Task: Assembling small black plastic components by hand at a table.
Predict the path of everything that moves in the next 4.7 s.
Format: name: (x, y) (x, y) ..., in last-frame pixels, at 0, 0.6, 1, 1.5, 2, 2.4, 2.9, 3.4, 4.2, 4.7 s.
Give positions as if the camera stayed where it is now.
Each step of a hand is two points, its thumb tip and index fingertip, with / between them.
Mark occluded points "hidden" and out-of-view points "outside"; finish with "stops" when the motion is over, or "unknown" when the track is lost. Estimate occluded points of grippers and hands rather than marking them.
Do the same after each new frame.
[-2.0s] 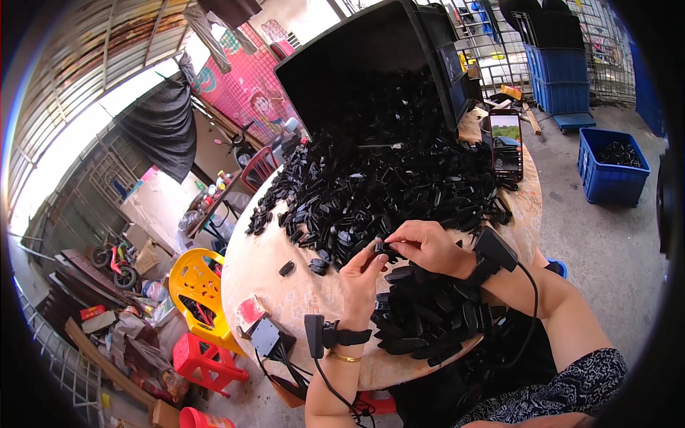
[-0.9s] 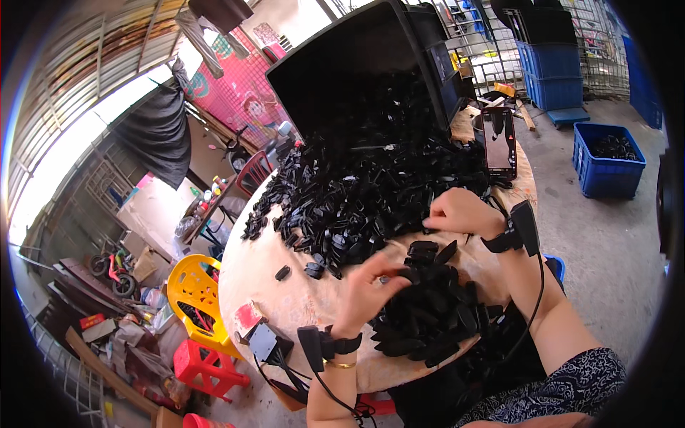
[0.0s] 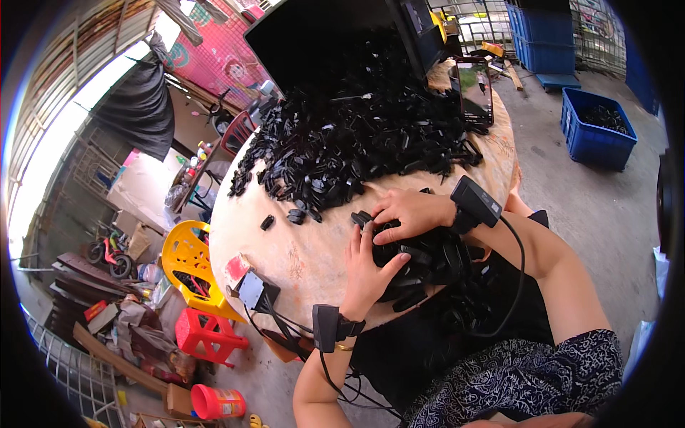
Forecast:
heap of assembled black plastic clips: (420, 257) (483, 254) (515, 266) hidden hidden hidden hidden hidden hidden hidden
handful of loose black plastic parts: hidden hidden hidden hidden (361, 170) (347, 186) (370, 206) (370, 207) (372, 215) (372, 215)
left hand: (405, 257)/(369, 223) (496, 273)/(466, 226) (503, 278)/(501, 248) (494, 267)/(505, 248) (371, 201)/(361, 188) (328, 188)/(309, 181) (354, 206)/(347, 193) (354, 203)/(349, 193) (351, 201)/(351, 189) (345, 202)/(348, 189)
right hand: (382, 242)/(381, 228) (479, 260)/(472, 236) (514, 273)/(510, 259) (472, 181)/(470, 146) (384, 193)/(373, 160) (374, 200)/(363, 173) (371, 195)/(369, 184) (367, 192)/(366, 186) (364, 190)/(358, 179) (364, 195)/(353, 183)

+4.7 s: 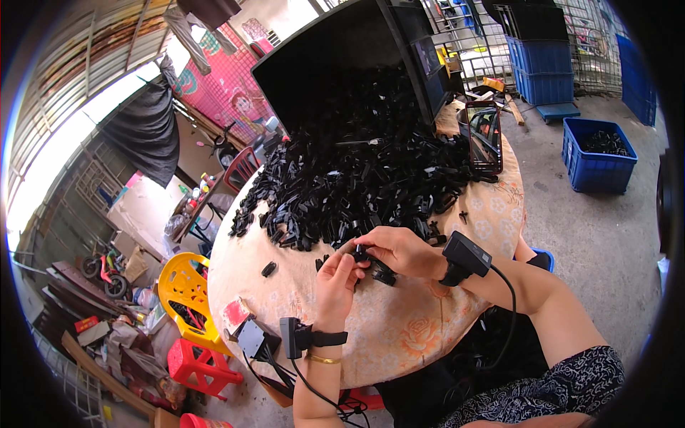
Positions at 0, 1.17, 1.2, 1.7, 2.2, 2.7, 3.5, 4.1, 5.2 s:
black plastic clip: (362, 256) (364, 253) (364, 252) (355, 254) (418, 328) stops
black plastic clip: hidden hidden hidden hidden hidden (384, 267) (369, 255) stops
left hand: (350, 255)/(352, 241) (353, 255)/(354, 240) (351, 255)/(353, 240) (347, 256)/(350, 242) (388, 287)/(388, 274) (382, 284)/(380, 271) (364, 263)/(360, 249) (360, 259)/(355, 243) (352, 263)/(353, 247)
right hand: (370, 249)/(359, 236) (365, 263)/(370, 247) (365, 263)/(372, 246) (364, 265)/(366, 259) (396, 266)/(396, 261) (394, 258)/(401, 252) (368, 264)/(361, 250) (373, 258)/(364, 243) (366, 276)/(362, 262)

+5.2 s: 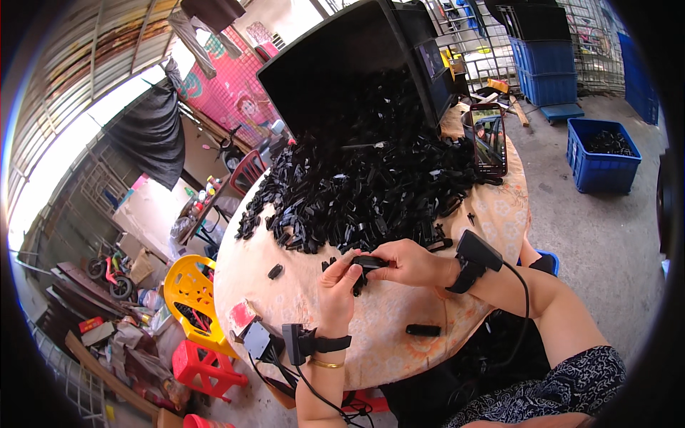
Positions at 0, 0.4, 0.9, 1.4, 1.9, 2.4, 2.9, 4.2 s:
black plastic clip: (369, 261) (385, 270) (420, 316) stops
black plastic clip: hidden hidden hidden (384, 260) (374, 253) (369, 258) (368, 260) (391, 323)
left hand: (357, 267)/(357, 251) (361, 262)/(358, 247) (390, 279)/(386, 264) (370, 265)/(366, 255) (379, 269)/(377, 253) (370, 263)/(365, 250) (370, 266)/(366, 250) (396, 274)/(393, 257)
right hand: (370, 279)/(367, 265) (374, 255)/(376, 246) (400, 254)/(399, 250) (395, 256)/(388, 248) (387, 248)/(374, 240) (377, 255)/(373, 250) (376, 256)/(369, 250) (395, 243)/(401, 236)

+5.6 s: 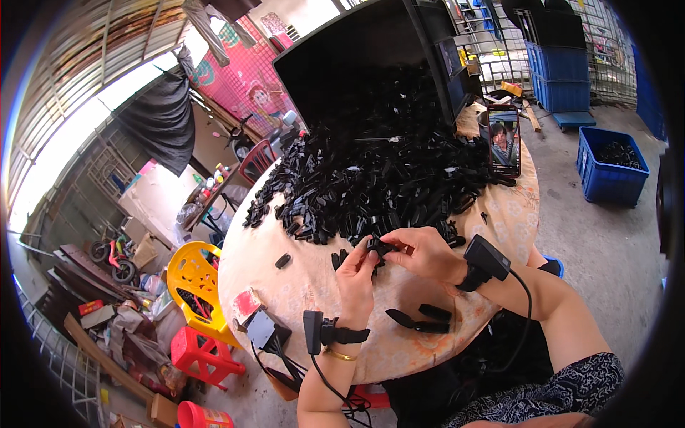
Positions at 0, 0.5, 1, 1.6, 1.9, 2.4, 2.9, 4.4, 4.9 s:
black plastic clip: (379, 247) (383, 251) (386, 255) (384, 258) (382, 258) (400, 281) (412, 297) stops
left hand: (373, 252)/(370, 236) (373, 251)/(372, 238) (374, 258)/(378, 245) (377, 253)/(374, 239) (386, 259)/(376, 236) (404, 279)/(394, 246) (377, 270)/(365, 263) (376, 255)/(374, 244) (391, 260)/(387, 249)
right hand: (389, 256)/(383, 238) (386, 261)/(383, 246) (384, 271)/(379, 251) (386, 271)/(383, 254) (389, 279)/(381, 263) (393, 246)/(391, 228) (410, 244)/(411, 242) (389, 250)/(384, 244) (389, 241)/(386, 236)

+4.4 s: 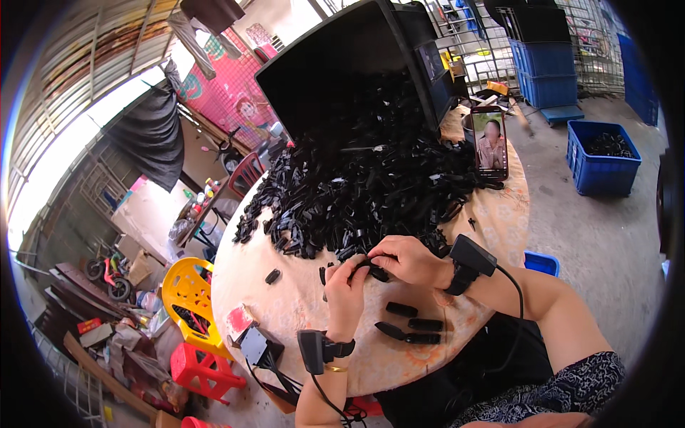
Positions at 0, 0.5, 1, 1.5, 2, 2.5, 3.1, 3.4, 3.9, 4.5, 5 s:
black plastic clip: (364, 263) (371, 265) (372, 263) (365, 268) (414, 323) stops
black plastic clip: hidden hidden hidden hidden hidden (376, 249) (369, 261) (367, 265) (361, 265) (405, 274) (405, 274)
left hand: (364, 268)/(361, 257) (379, 272)/(374, 261) (366, 267)/(365, 253) (357, 270)/(359, 255) (380, 285)/(380, 273) (366, 265)/(367, 256) (359, 266)/(358, 253) (355, 267)/(356, 254) (357, 267)/(356, 255) (361, 274)/(356, 263) (361, 267)/(353, 256)
right hand: (376, 262)/(371, 257) (375, 255)/(372, 250) (372, 263)/(375, 256) (373, 281)/(379, 271) (387, 269)/(366, 260) (372, 255)/(372, 242) (375, 269)/(373, 256) (368, 273)/(377, 257) (371, 270)/(371, 261) (395, 240)/(380, 232) (406, 237)/(411, 225)

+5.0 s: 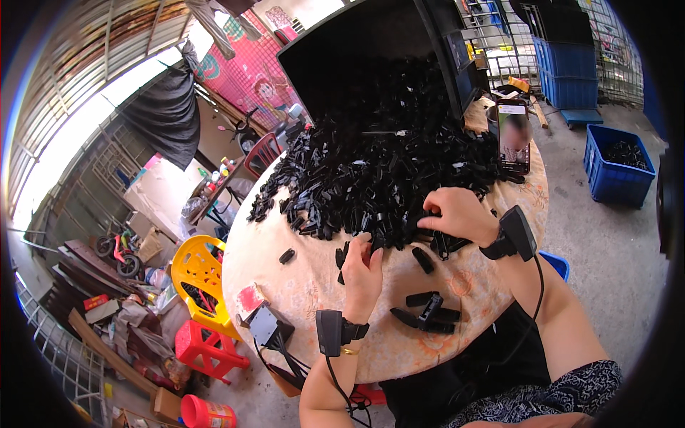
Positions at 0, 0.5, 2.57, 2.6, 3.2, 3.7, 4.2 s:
black plastic clip: hidden (418, 213) (386, 247) (387, 247) (390, 255) (409, 297) (409, 297)
left hand: (379, 250)/(371, 239) (385, 252)/(387, 238) (374, 250)/(376, 231) (373, 250)/(375, 231) (384, 250)/(384, 237) (373, 250)/(366, 244) (381, 257)/(374, 250)
right hand: (426, 223)/(432, 211) (420, 218)/(419, 207) (389, 257)/(391, 235) (388, 257)/(392, 236) (399, 262)/(393, 242) (430, 220)/(420, 217) (427, 239)/(422, 228)

